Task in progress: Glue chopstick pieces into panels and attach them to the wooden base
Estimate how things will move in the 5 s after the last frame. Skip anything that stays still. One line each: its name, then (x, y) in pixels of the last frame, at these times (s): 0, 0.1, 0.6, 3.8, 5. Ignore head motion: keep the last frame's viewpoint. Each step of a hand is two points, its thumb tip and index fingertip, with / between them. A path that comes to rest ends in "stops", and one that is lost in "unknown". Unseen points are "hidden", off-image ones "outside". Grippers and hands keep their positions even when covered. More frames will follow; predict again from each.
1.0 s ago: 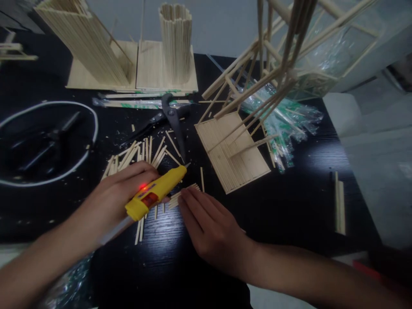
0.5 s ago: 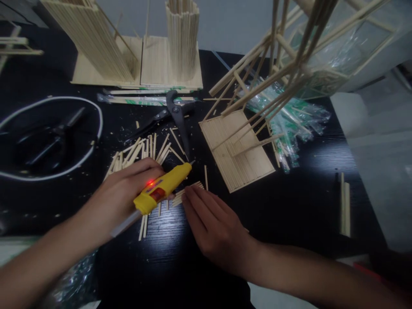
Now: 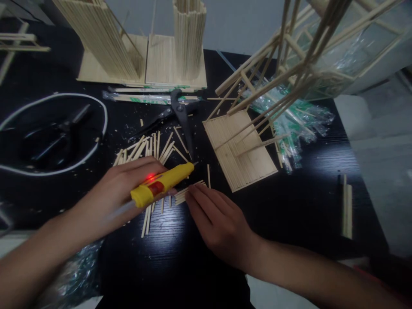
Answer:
yellow hot glue gun: (162, 184) (158, 181) (122, 177) (142, 200) (137, 197)
left hand: (170, 191)/(172, 183) (168, 188)/(168, 179) (135, 188)/(133, 176) (155, 213)/(146, 203) (152, 209)/(139, 208)
right hand: (195, 206)/(187, 195) (195, 204)/(187, 196) (195, 203)/(185, 193) (202, 192)/(189, 174) (201, 193)/(192, 171)

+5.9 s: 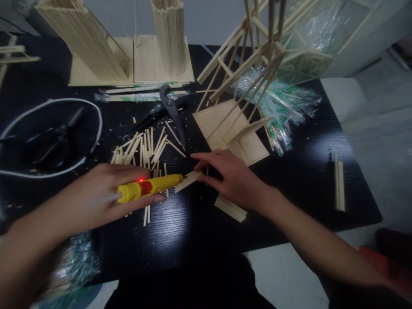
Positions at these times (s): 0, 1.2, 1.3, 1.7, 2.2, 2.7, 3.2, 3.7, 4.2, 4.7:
yellow hot glue gun: (149, 186) (123, 173) (113, 158) (128, 139) stops
left hand: (162, 199)/(159, 191) (142, 181)/(124, 171) (136, 166)/(124, 163) (124, 153)/(119, 139) (132, 154)/(132, 142) (167, 182)/(174, 183) (169, 187)/(177, 190) (177, 195)/(184, 188) (180, 200)/(186, 174) (180, 198)/(188, 178)
right hand: (200, 177)/(189, 159) (200, 177)/(190, 158) (200, 177)/(190, 159) (196, 179)/(193, 176) (198, 178)/(193, 180) (200, 179)/(192, 181) (200, 176)/(193, 175) (188, 203)/(189, 176) (193, 198)/(188, 181) (194, 198)/(187, 183)

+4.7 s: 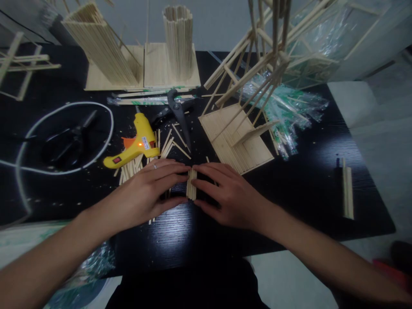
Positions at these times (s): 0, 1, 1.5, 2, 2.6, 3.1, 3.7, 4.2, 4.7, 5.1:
small panel of chopstick pieces: (192, 184) (192, 183) (192, 184) (191, 185) (193, 181) (193, 175) stops
left hand: (185, 198)/(193, 179) (187, 195)/(192, 181) (187, 194)/(189, 176) (185, 198)/(190, 174) (184, 182)/(190, 178) (187, 180)/(188, 177) (187, 180)/(187, 178) (186, 180)/(187, 177) (187, 177)/(189, 177) (187, 181)/(190, 176)
right hand: (198, 199)/(192, 184) (198, 199)/(192, 182) (198, 200)/(193, 183) (197, 202)/(192, 182) (193, 193)/(192, 176) (195, 178)/(193, 178) stops

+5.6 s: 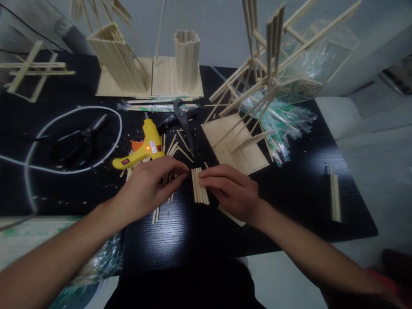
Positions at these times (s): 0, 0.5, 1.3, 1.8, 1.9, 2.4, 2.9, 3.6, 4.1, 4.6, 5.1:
yellow hot glue gun: (145, 146) (145, 146) (145, 146) (145, 146) (145, 146) (147, 144) (140, 130) (154, 154) (162, 165) (163, 165) (161, 161)
small panel of chopstick pieces: (200, 186) (196, 183) (196, 180) (201, 175) (203, 173) (206, 172) (216, 167) (214, 166) (213, 169) (212, 170) (211, 172)
left hand: (187, 175)/(187, 173) (190, 173)/(188, 178) (193, 184)/(191, 182) (160, 153)/(163, 158) (147, 144)/(150, 142) (145, 157)/(138, 133) (143, 146)/(135, 128) (156, 160)/(159, 172) (162, 173)/(162, 182) (163, 174)/(158, 184) (162, 169)/(153, 183)
right hand: (208, 185)/(196, 187) (199, 181)/(195, 177) (191, 194)/(192, 195) (195, 187)/(195, 185) (196, 185)/(196, 181) (200, 184)/(204, 160) (210, 173)/(205, 164) (212, 170)/(216, 149) (213, 170)/(216, 152) (212, 173)/(214, 154) (211, 175)/(212, 155)

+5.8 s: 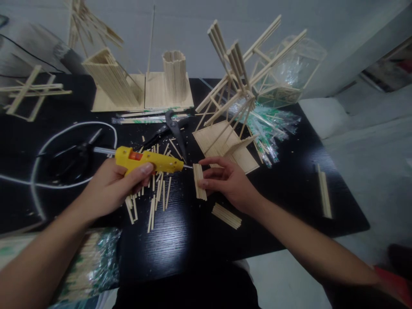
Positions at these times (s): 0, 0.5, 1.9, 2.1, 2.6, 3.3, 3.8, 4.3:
yellow hot glue gun: (147, 161) (127, 141) (146, 152) stops
small panel of chopstick pieces: (200, 182) (199, 185) (200, 183) (200, 184) (198, 187) (196, 188) stops
single short chopstick piece: (153, 213) (153, 213) (153, 210) (155, 209) (189, 185) (190, 188) stops
left hand: (148, 166)/(141, 187) (140, 148)/(131, 147) (151, 222)/(155, 196) (154, 220)/(156, 195) (188, 205)/(191, 167) (187, 208)/(191, 170) (188, 210)/(191, 172) (183, 194)/(186, 173)
right hand: (200, 185)/(200, 165) (199, 188)/(198, 168) (200, 186)/(202, 167) (199, 186)/(202, 167) (199, 192)/(200, 173) (197, 193)/(197, 174) (198, 199)/(197, 176) (196, 188)/(197, 182)

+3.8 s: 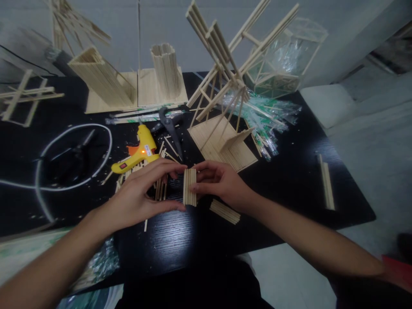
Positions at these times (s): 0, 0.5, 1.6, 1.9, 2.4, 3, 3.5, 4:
small panel of chopstick pieces: (191, 187) (190, 187) (186, 183) (186, 180) stops
left hand: (184, 208)/(185, 169) (178, 191)/(180, 171) (179, 187)/(183, 181) (180, 185)/(182, 181) (180, 185)/(182, 181) (179, 186)/(181, 180) (181, 187)/(182, 178) (178, 185)/(181, 181)
right hand: (192, 196)/(191, 173) (189, 185)/(192, 179) (188, 185)/(184, 182) stops

